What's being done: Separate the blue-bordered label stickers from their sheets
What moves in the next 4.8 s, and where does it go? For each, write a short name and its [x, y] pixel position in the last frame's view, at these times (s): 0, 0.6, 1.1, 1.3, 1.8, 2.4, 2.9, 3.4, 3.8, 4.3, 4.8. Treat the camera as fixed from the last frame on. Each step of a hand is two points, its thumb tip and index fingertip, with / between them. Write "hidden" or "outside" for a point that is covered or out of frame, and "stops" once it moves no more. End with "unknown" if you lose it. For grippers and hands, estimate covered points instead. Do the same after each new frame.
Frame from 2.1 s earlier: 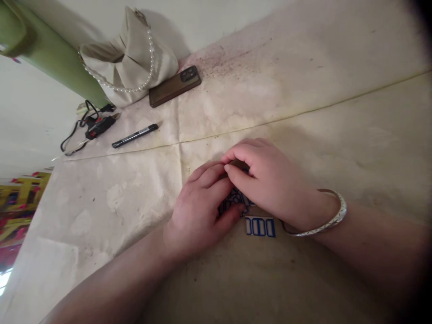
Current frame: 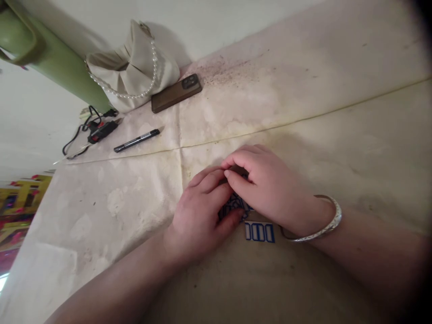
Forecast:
small blue-bordered label sheet: hidden hidden hidden [218, 202] [215, 189] [213, 174] [219, 172] [215, 171] [214, 173] stops
left hand: [241, 209]/[245, 189] [238, 206]/[246, 192] [227, 197]/[232, 177] [233, 206]/[237, 180] [220, 188]/[227, 184] [211, 179]/[216, 177] [215, 182]/[217, 185] [217, 185]/[218, 183] [215, 181]/[218, 184] [216, 182]/[215, 201] [215, 181]/[212, 202]
right hand: [232, 171]/[223, 173] [230, 170]/[221, 173] [231, 167]/[222, 169] [232, 165]/[222, 168] [224, 164]/[224, 175] [222, 170]/[227, 184] [226, 160]/[225, 171] [224, 166]/[221, 175] [223, 171]/[222, 182] [221, 172]/[225, 186] [220, 175]/[228, 191]

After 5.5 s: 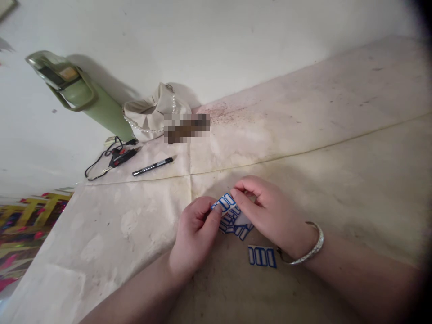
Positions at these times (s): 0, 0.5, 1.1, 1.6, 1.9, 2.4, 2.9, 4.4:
small blue-bordered label sheet: [223, 203] [218, 202] [219, 201] [219, 202] [220, 202] [213, 197] [214, 196] [213, 200]
bunch of blue-bordered label sheets: hidden hidden [232, 220] [230, 224] [229, 219] [234, 207] [231, 190] [225, 206]
left hand: [221, 206]/[225, 217] [214, 201]/[221, 209] [215, 202]/[222, 210] [216, 202]/[222, 211] [217, 202]/[222, 211] [208, 198]/[213, 208] [209, 198]/[214, 206] [221, 207]/[224, 214]
right hand: [234, 190]/[235, 201] [229, 212]/[230, 210] [226, 227]/[224, 214] [223, 236]/[219, 215] [222, 225]/[222, 218] [227, 206]/[225, 212] [238, 189]/[234, 195] [230, 207]/[217, 204]

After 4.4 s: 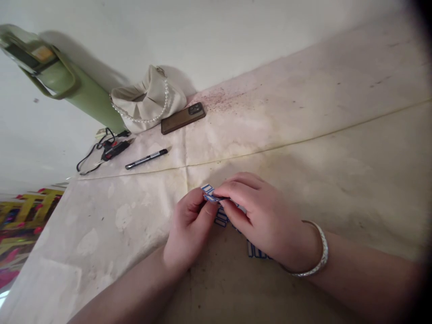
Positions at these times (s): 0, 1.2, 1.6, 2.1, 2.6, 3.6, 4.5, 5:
bunch of blue-bordered label sheets: [221, 198] [226, 193] [232, 196] [231, 191] [228, 199] [230, 195] [226, 200] [225, 199]
left hand: [217, 200]/[221, 206] [213, 195]/[219, 202] [220, 197]/[223, 202] [216, 197]/[221, 203] [214, 198]/[219, 201] [211, 193]/[218, 198] [210, 193]/[218, 194] [210, 193]/[218, 193]
right hand: [226, 200]/[213, 196] [225, 196]/[221, 202] [235, 194]/[212, 184] [226, 199]/[216, 172] [224, 195]/[228, 206] [224, 184]/[233, 202] [222, 189]/[237, 206] [222, 190]/[236, 207]

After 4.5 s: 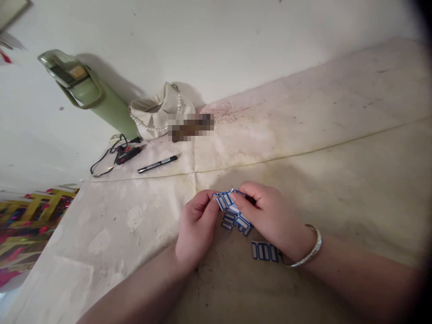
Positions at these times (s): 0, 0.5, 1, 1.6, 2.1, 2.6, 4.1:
right hand: [231, 193]/[244, 210] [230, 195]/[243, 210] [231, 197]/[236, 210] [230, 200]/[235, 211] [231, 201]/[237, 211] [232, 201]/[239, 211] [233, 201]/[242, 212]

